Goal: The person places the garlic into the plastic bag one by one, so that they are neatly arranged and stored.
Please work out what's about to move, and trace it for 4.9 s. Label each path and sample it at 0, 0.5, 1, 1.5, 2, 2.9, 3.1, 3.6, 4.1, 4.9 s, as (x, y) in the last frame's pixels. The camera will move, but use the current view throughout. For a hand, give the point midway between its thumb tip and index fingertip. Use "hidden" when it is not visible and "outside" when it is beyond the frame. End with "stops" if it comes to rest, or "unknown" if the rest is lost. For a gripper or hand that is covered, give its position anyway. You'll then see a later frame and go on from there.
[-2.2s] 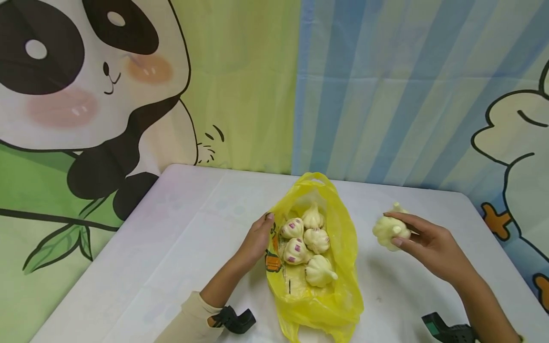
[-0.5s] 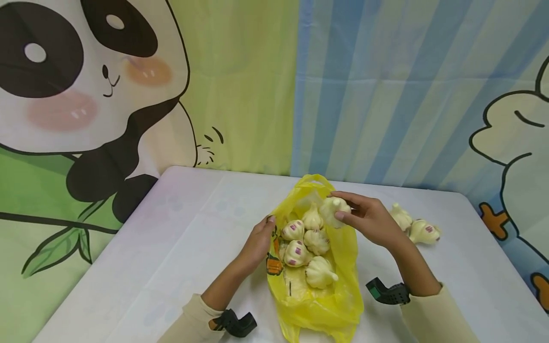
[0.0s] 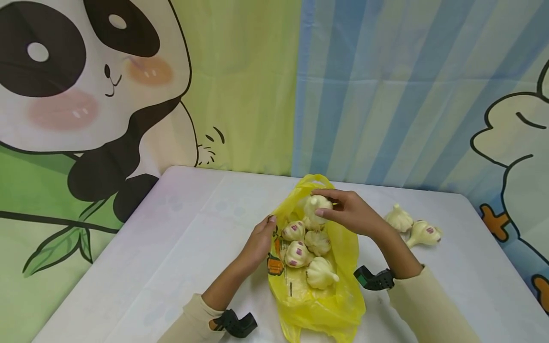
white garlic bulb: (317, 209) (306, 207) (301, 208) (302, 211) (294, 223) (298, 224) stops
right hand: (314, 202) (299, 202) (295, 206) (291, 208) (287, 221) (289, 219) (293, 215) (303, 205) (313, 202) (361, 185)

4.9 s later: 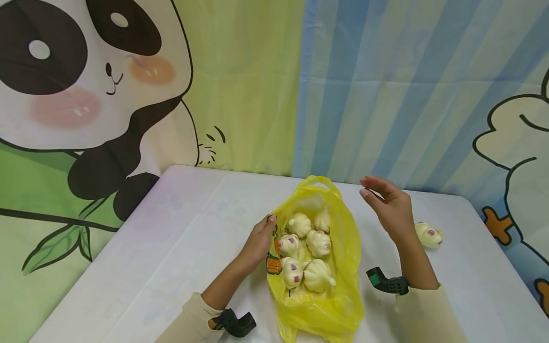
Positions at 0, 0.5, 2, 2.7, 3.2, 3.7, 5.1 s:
purple-marked garlic bulb: (429, 235) (429, 235) (429, 235) (426, 233) (429, 232) (428, 224) (386, 205)
right hand: (362, 186) (387, 188) (433, 221) (430, 228) (435, 226) (432, 219) (386, 204)

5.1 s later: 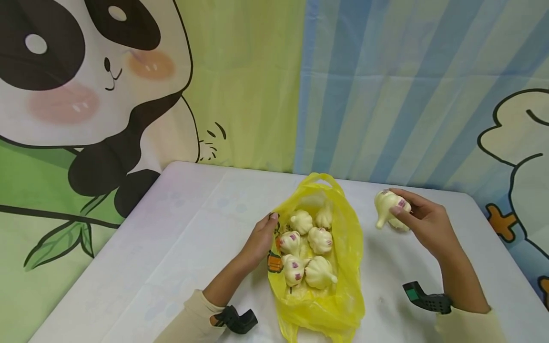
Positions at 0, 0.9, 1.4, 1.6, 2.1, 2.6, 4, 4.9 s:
purple-marked garlic bulb: (391, 206) (342, 196) (324, 198) (313, 208) (315, 210) (319, 208) (311, 203) (311, 203)
right hand: (389, 201) (340, 190) (321, 193) (310, 203) (307, 205) (310, 202) (321, 199) (344, 194)

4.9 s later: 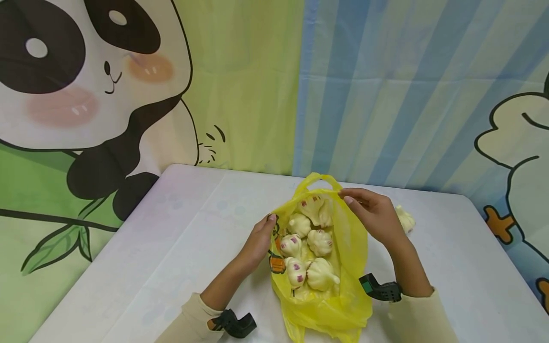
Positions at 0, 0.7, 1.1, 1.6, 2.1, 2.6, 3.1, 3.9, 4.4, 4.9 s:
white garlic bulb: (404, 220) (404, 220) (404, 220) (404, 220) (399, 218) (398, 220) (396, 215) (388, 204) (371, 200) (354, 204)
right hand: (343, 196) (375, 188) (395, 188) (406, 198) (395, 212) (394, 215) (388, 210) (377, 199) (356, 197) (337, 201)

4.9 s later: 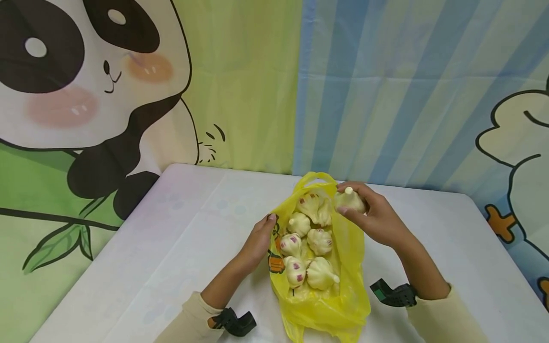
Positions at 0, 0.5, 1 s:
white garlic bulb: (349, 203) (319, 215) (307, 217)
right hand: (337, 200) (305, 216) (295, 218)

